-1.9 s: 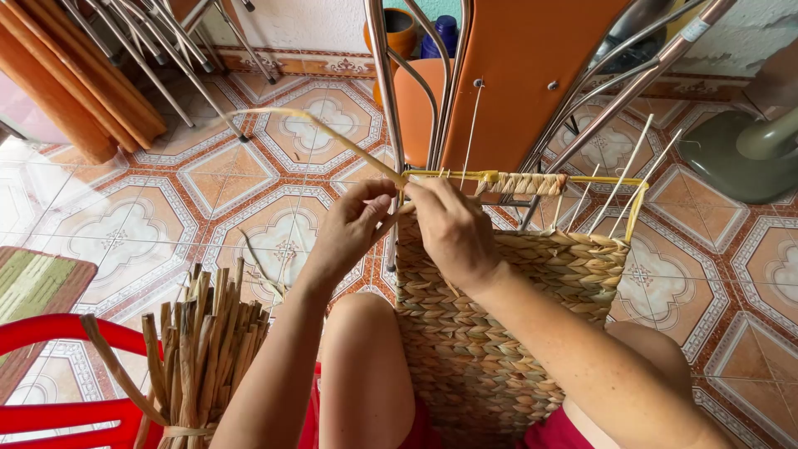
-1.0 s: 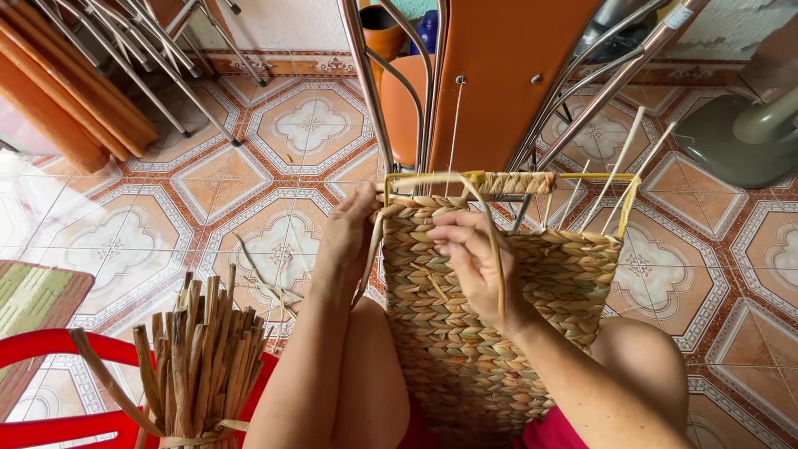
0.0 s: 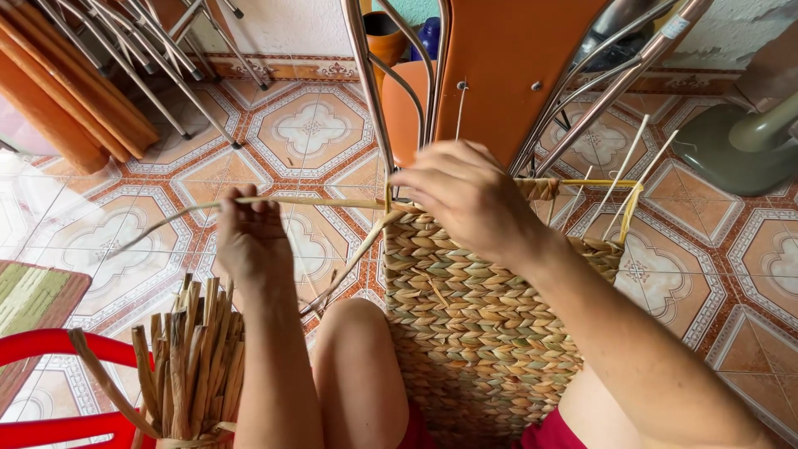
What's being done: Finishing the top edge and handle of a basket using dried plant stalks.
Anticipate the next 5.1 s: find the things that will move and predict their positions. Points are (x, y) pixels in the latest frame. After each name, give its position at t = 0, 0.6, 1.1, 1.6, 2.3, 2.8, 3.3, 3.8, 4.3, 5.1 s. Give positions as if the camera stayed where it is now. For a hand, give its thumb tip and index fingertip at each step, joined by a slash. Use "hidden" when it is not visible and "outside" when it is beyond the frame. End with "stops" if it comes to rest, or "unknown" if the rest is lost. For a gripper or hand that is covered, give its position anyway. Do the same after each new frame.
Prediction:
woven basket panel on wire frame: (493, 312) (489, 317) (499, 315) (502, 315) (496, 318) (497, 320) (495, 317) (503, 310) (507, 304) (510, 301)
long thin dried stalk: (249, 200) (246, 182) (245, 150) (298, 182) (266, 197) (259, 232) (260, 288) (432, 286) (538, 197) (572, 204)
short dried stalk: (353, 262) (314, 244) (381, 212) (437, 114) hidden hidden (401, 233) (417, 248) (417, 248) (463, 183)
left hand: (218, 201)/(233, 191) (385, 242)/(367, 215) (379, 209)/(388, 213) (390, 200)/(404, 206) (377, 196)/(394, 202) (381, 200)/(389, 202) (382, 218)/(377, 188) (401, 203)/(406, 194) (430, 197)/(433, 182) (436, 189)/(438, 185)
right hand: (406, 194)/(400, 185) (361, 218)/(371, 205) (364, 200)/(371, 191) (401, 167)/(397, 171) (393, 204)/(396, 198) (403, 217)/(415, 219) (434, 252)/(436, 253) (431, 203)/(426, 173) (483, 208)/(493, 185) (468, 189)/(458, 180)

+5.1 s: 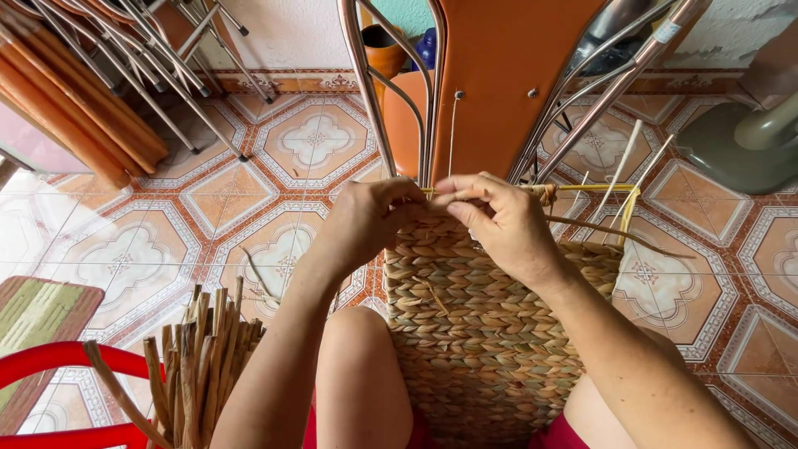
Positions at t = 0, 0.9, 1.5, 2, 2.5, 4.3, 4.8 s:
long thin dried stalk: (555, 220) (511, 277) stops
short dried stalk: (443, 202) (455, 210) (456, 208) (454, 209) (455, 211) (450, 217) (446, 208)
wide pale dried stalk: hidden hidden hidden (212, 315) (327, 189) (795, 354) (628, 282)
left hand: (420, 206)/(423, 202) (436, 199)/(432, 194) (243, 315)/(229, 319) (216, 319)/(213, 328) (325, 205)/(320, 194) (245, 367)/(204, 338) (431, 210)/(428, 198)
right hand: (450, 207)/(440, 198) (468, 220)/(492, 211) (471, 219)/(495, 214) (472, 220)/(495, 215) (473, 223)/(492, 217) (668, 201)/(664, 190) (457, 212)/(460, 205)

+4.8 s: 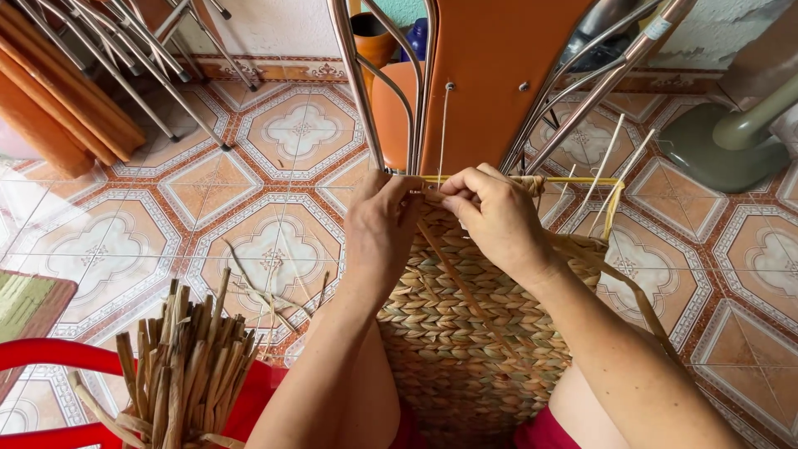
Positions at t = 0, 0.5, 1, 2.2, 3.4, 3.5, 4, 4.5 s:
long thin dried stalk: (471, 299) (460, 328) (465, 329) (558, 231) (554, 241) (550, 240) (535, 247) (521, 254)
short dried stalk: (433, 196) (424, 203) (438, 212) (470, 218) hidden hidden hidden hidden
wide pale dried stalk: (605, 267) (638, 265) (591, 258) (533, 278) (615, 91) (594, 113) (482, 225) (481, 208)
left hand: (418, 198)/(414, 186) (414, 217)/(412, 215) (421, 191)/(422, 183) (435, 185)/(436, 184) (451, 212)/(438, 207) (445, 220)/(436, 210) (448, 232)/(443, 215) (441, 227)/(436, 213)
right hand: (443, 200)/(446, 194) (429, 205)/(435, 199) (445, 258)/(435, 259) (495, 212)/(509, 212) (603, 91)/(599, 92) (577, 97)/(578, 94) (450, 219)/(443, 200) (457, 187)/(442, 189)

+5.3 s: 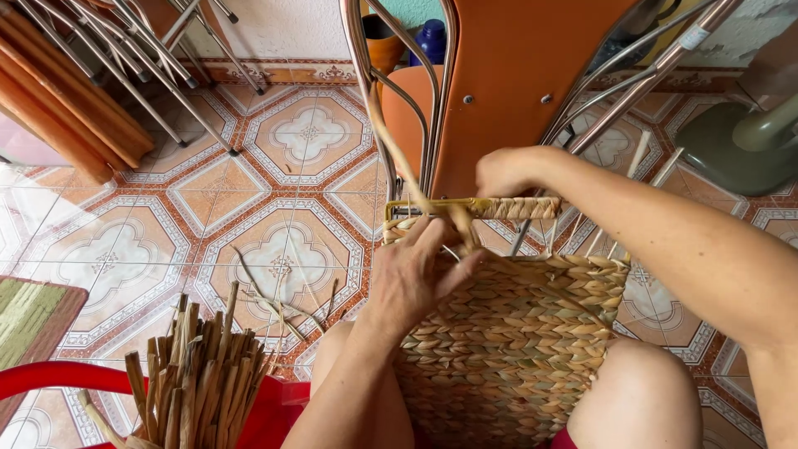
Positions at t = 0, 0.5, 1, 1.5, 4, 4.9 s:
long thin dried stalk: (549, 289) (561, 301) (577, 303) (579, 306) (598, 339) (598, 339)
wide pale dried stalk: (424, 203) (439, 186) (467, 222) (465, 220) (613, 101) (471, 183)
left hand: (479, 254)/(455, 237) (468, 241)/(450, 231) (463, 236)/(451, 227) (462, 222)/(453, 199) (475, 243)/(477, 213) (471, 270)/(475, 213)
right hand: (481, 207)/(496, 210) (509, 205)/(519, 209) (495, 210)/(470, 210) (523, 209)/(512, 204) (619, 58)/(579, 8) (487, 187)/(473, 197)

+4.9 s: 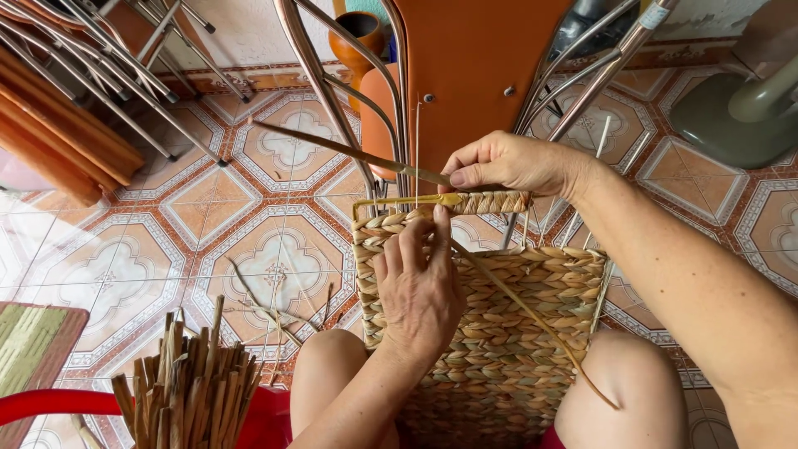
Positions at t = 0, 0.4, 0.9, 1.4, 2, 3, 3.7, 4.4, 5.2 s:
wide pale dried stalk: (436, 177) (435, 180) (446, 167) (467, 189) (500, 222) (313, 301) (306, 311) (377, 343) (329, 288)
left hand: (440, 263)/(436, 206) (444, 257)/(440, 204) (442, 251)/(446, 206) (452, 253)/(447, 205) (451, 258)/(446, 205) (288, 290)/(318, 272) (423, 209)/(434, 198) (393, 240)/(397, 194) (419, 217)/(412, 209)
right hand: (451, 180)/(440, 191) (448, 182)/(441, 204) (461, 175)/(434, 163) (457, 187)/(439, 189) (458, 193)/(442, 199) (456, 201)/(445, 206) (456, 199)/(442, 203) (460, 180)/(442, 185) (432, 209)/(430, 205)

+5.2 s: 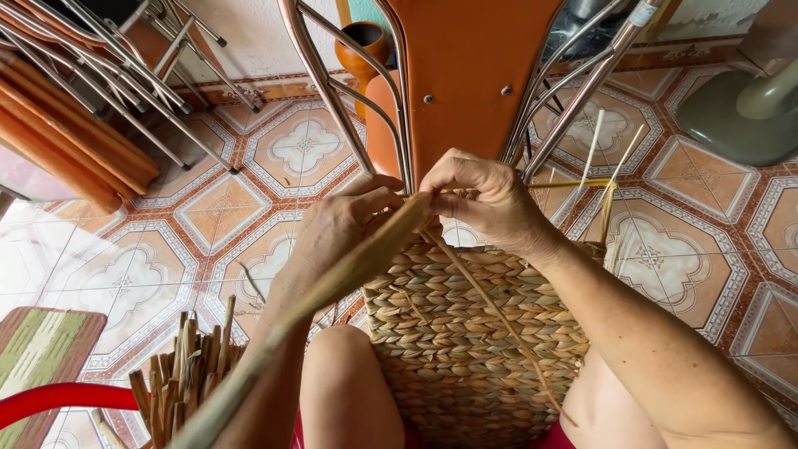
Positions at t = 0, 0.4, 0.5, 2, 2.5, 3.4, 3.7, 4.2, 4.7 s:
woven basket panel on wire frame: (480, 316) (478, 315) (478, 315) (480, 315) (476, 313) (475, 312) (473, 312) (462, 319) (462, 325)
long thin dried stalk: (505, 319) (505, 319) (505, 319) (505, 319) (505, 319) (505, 319) (552, 319) (506, 336) (534, 344)
wide pale dried stalk: (330, 287) (599, 157) (612, 184) (622, 247) (631, 219) (638, 197) (646, 192) (480, 178) (279, 231)
left hand: (416, 218)/(410, 211) (408, 219)/(403, 209) (406, 219)/(401, 211) (426, 205)/(400, 210) (407, 212)/(397, 210) (382, 183)/(384, 151) (414, 207)/(408, 199) (384, 181)/(389, 181) (342, 178)/(373, 184)
right hand: (428, 210)/(426, 206) (496, 212)/(492, 212) (496, 218)/(492, 221) (487, 195)/(477, 201) (511, 182)/(498, 206) (526, 177)/(506, 202) (529, 175)/(507, 199) (362, 188)/(353, 174) (426, 236)/(443, 234)

